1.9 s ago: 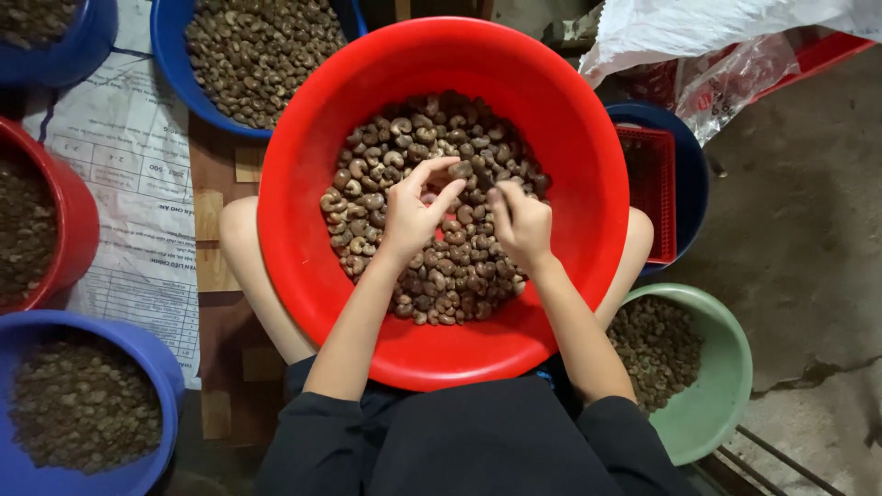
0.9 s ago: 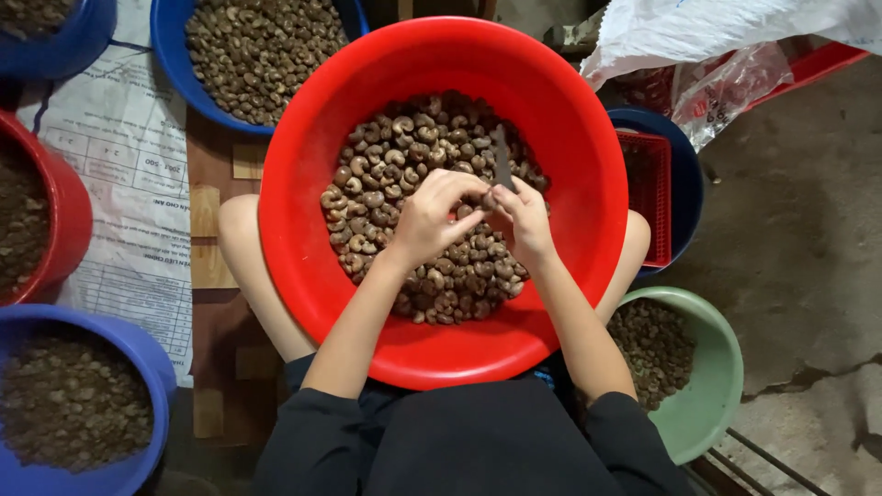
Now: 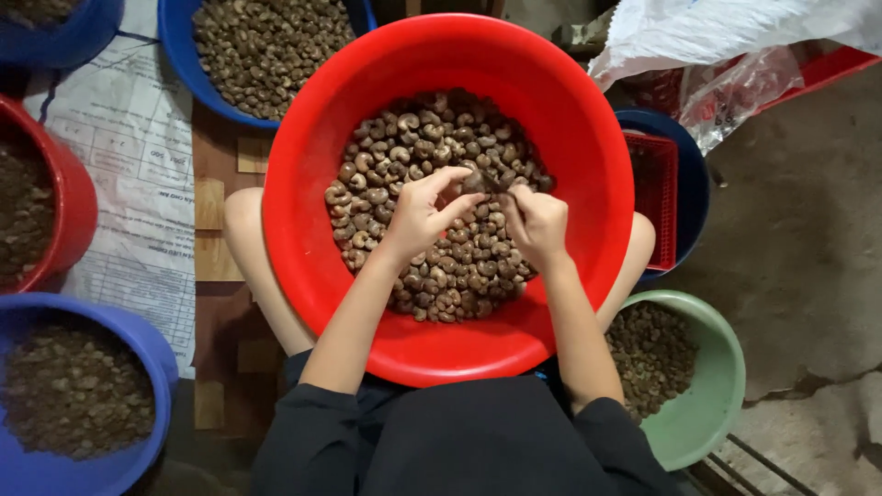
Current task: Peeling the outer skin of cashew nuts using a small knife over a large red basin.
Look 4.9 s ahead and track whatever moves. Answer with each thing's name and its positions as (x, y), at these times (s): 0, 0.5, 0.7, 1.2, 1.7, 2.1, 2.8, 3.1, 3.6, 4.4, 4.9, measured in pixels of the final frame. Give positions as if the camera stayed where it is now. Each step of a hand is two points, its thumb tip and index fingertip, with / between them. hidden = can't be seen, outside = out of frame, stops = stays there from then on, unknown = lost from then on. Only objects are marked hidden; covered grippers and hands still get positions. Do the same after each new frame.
small dark knife: (499, 190) (509, 189) (503, 177) (503, 189) (501, 186) (521, 171) (532, 150) (491, 175) (487, 167) (522, 157) (490, 177)
brown cashew nut: (473, 180) (486, 203) (485, 215) (479, 189) (478, 185) (493, 195) hidden hidden hidden hidden hidden
brown cashew nut: hidden hidden hidden hidden hidden hidden hidden (448, 160) (453, 164) (493, 184) (461, 158)
left hand: (482, 200)/(477, 176) (482, 213)/(483, 191) (483, 222)/(485, 201) (482, 200)/(483, 185) (482, 201)/(478, 183) (489, 211)/(482, 192) (450, 191)/(434, 199) (446, 171)/(457, 160) (444, 172)/(457, 160) (494, 201)/(493, 179) (467, 172)/(463, 149)
right hand: (499, 194)/(505, 200) (492, 200)/(505, 214) (495, 203)/(489, 197) (506, 200)/(499, 209) (500, 193)/(504, 206) (494, 188)/(508, 181) (532, 167)/(526, 170) (489, 181)/(498, 189) (496, 181)/(504, 184) (501, 167)/(502, 179) (495, 187)/(499, 192)

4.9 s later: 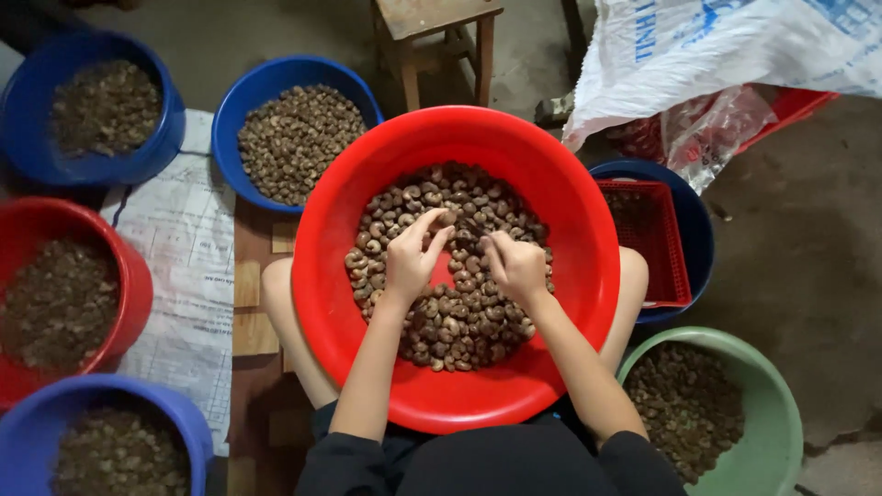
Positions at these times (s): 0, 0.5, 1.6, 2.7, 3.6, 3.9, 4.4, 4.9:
small dark knife: (478, 233) (471, 230) (482, 226) (628, 219) (476, 234) (481, 226) (484, 234) (487, 232)
brown cashew nut: hidden hidden hidden hidden (451, 227) (449, 224) (453, 230) (472, 249)
left hand: (453, 229)/(447, 210) (447, 228)/(443, 209) (457, 243)/(453, 232) (462, 266)/(465, 263) (453, 236)/(458, 235) (446, 232)/(454, 234) (452, 246)/(447, 236) (472, 263)/(467, 245)
right hand: (483, 241)/(489, 245) (479, 239)/(491, 249) (479, 233)/(489, 241) (606, 203)/(636, 202) (481, 246)/(486, 242) (487, 237)/(493, 236) (492, 241)/(494, 237) (474, 244)/(483, 256)

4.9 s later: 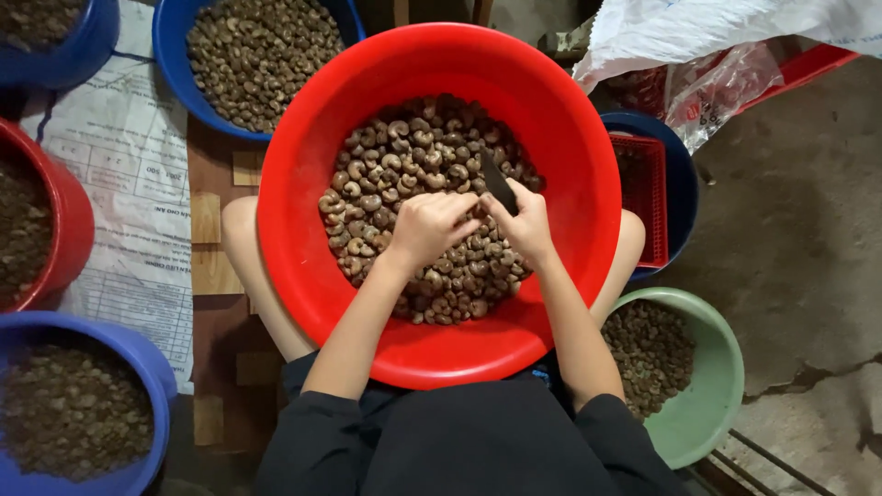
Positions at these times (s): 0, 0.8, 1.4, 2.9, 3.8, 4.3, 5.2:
small dark knife: (498, 185) (479, 182) (498, 181) (507, 166) (712, 172) (663, 148) (529, 133)
large red plastic basin: (440, 205) (440, 205) (440, 205) (440, 205) (470, 213) (486, 211) (456, 212)
brown cashew nut: (480, 203) (449, 175) (476, 207) (480, 190) hidden hidden hidden
left hand: (479, 217)/(474, 198) (456, 188)/(449, 170) (481, 218)/(482, 200) (475, 200)/(466, 195) (258, 212)/(275, 218) (327, 149)/(315, 142) (496, 166)/(495, 148)
right hand: (482, 196)/(491, 211) (488, 199)/(502, 204) (487, 200)/(490, 210) (501, 183)/(496, 186) (691, 163)/(701, 154) (641, 147)/(637, 152) (524, 150)/(515, 164)

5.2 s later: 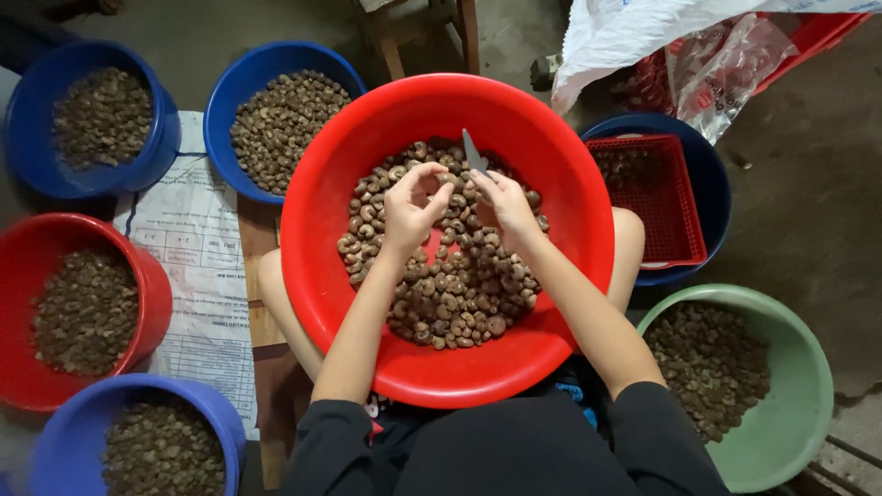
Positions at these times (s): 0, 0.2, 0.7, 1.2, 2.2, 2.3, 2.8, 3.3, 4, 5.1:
small dark knife: (475, 157) (465, 172) (454, 191) (455, 199) (472, 180) (474, 180) (465, 186) (455, 192) (464, 194) (499, 163)
brown cashew nut: (448, 180) (451, 196) (419, 182) (415, 187) (454, 205) (442, 196) (416, 187) (445, 215) (427, 201) hidden
left hand: (449, 190)/(446, 175) (455, 208)/(450, 190) (424, 193)/(422, 179) (419, 198)/(415, 180) (445, 212)/(463, 216) (435, 204)/(453, 205) (422, 198)/(420, 187) (443, 223)/(438, 204) (429, 208)/(424, 202) (453, 215)/(449, 199)
right hand: (473, 173)/(469, 186) (455, 188)/(456, 193) (464, 203)/(472, 210) (462, 206)/(479, 212) (462, 198)/(460, 198) (468, 191)/(470, 201) (473, 193)/(484, 198) (441, 207)/(448, 216) (467, 199)/(489, 206) (471, 185)/(477, 178)

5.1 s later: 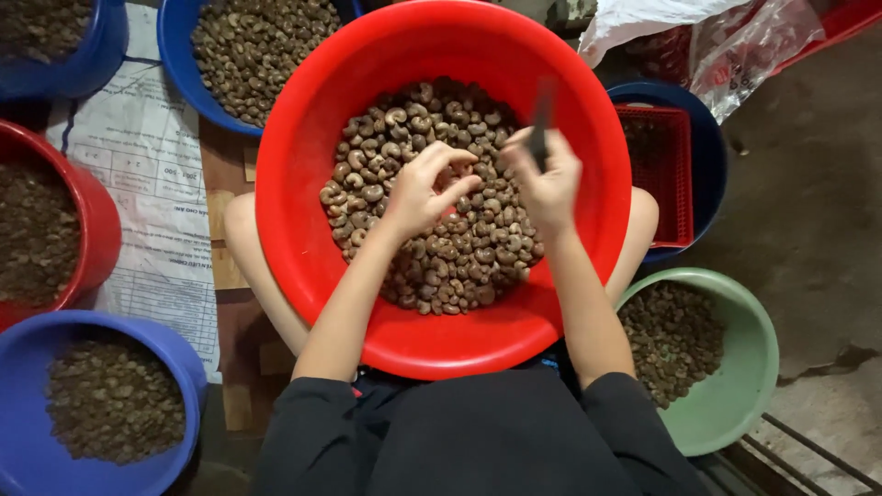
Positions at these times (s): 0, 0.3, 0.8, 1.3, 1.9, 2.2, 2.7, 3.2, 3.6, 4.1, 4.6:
small dark knife: (540, 127) (660, 139) (508, 136) (502, 138) (498, 148) (489, 148) (490, 157) (483, 161) (489, 141) (489, 141) (483, 152)
brown cashew nut: hidden hidden hidden hidden (474, 171) (453, 139) (439, 132) (437, 133) (448, 141) (469, 174) (442, 150)
left hand: (476, 179)/(472, 160) (433, 183)/(429, 158) (466, 207)/(460, 182) (457, 201)/(454, 194) (464, 167)/(475, 179) (442, 149)/(460, 158) (437, 146)/(450, 145) (429, 143)/(449, 161) (443, 155)/(451, 176) (465, 184)/(464, 168) (448, 161)/(446, 152)
right hand: (504, 148)/(510, 141) (620, 112)/(661, 118) (494, 147)/(499, 148) (489, 152)/(495, 154) (479, 168)/(481, 168) (491, 160)/(492, 162) (494, 159)/(497, 166) (486, 162)/(494, 171) (496, 148)/(510, 162) (471, 160)/(477, 174) (489, 165)/(485, 164)

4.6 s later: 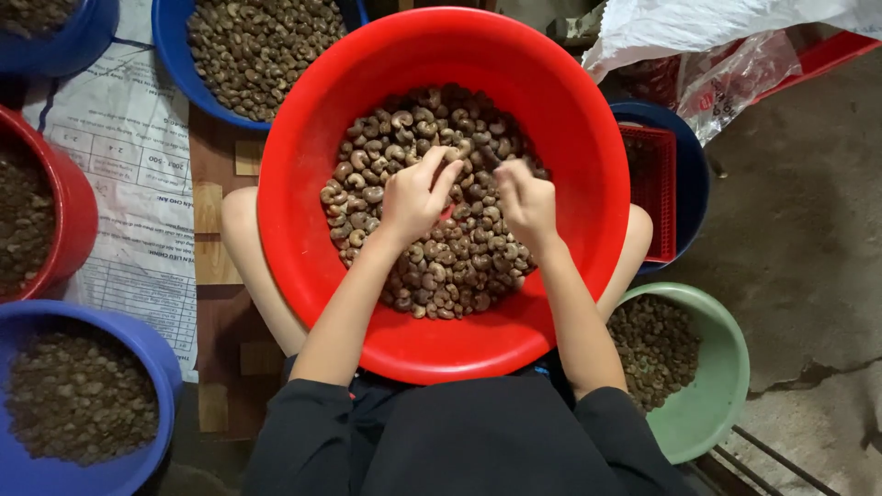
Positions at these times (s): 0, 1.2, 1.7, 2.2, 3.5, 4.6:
small dark knife: (492, 160) (487, 160) (491, 162) (514, 141) (527, 160) (485, 162)
brown cashew nut: (453, 156) (460, 161) (455, 155) (487, 164) (502, 191) (455, 162)
left hand: (460, 167)/(457, 159) (462, 171)/(458, 161) (449, 161)/(454, 177) (486, 178)/(485, 178) (502, 207)/(508, 182) (457, 175)/(453, 155)
right hand: (498, 173)/(493, 171) (488, 173)/(502, 179) (495, 169)/(503, 176) (506, 157)/(508, 164) (503, 179)/(510, 183) (500, 175)/(515, 190)

